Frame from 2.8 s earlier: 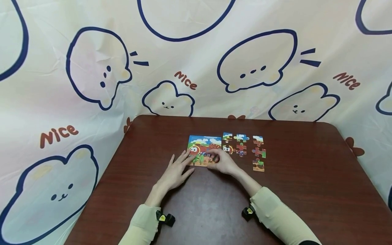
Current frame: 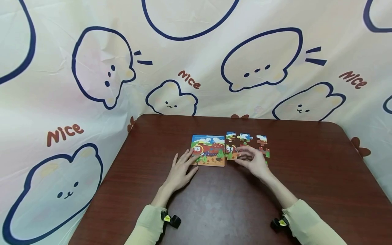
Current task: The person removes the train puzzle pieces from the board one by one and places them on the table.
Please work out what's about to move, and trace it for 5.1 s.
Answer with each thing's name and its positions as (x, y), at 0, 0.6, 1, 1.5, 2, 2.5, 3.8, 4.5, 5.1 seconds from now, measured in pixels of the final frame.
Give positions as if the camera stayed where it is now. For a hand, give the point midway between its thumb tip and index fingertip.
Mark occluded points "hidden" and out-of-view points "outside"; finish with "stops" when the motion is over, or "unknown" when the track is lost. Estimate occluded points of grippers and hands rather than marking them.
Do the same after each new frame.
jigsaw piece with train wheels, cactus and sand: (233, 156) (245, 161) (245, 163) stops
right hand: (232, 154) (243, 160) (245, 163) (245, 162) (246, 163) (235, 155) (199, 158) stops

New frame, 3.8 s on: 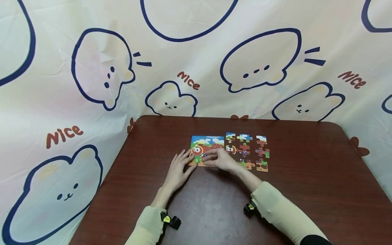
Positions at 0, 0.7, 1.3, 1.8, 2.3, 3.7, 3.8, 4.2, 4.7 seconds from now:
green and orange corner jigsaw piece: (197, 161) (197, 161) (197, 161) (198, 161) (198, 161) (218, 156) (222, 156) (230, 162) (230, 162)
right hand: (199, 158) (197, 159) (197, 157) (194, 159) (194, 159) (215, 154) (219, 155) (228, 161) (229, 161)

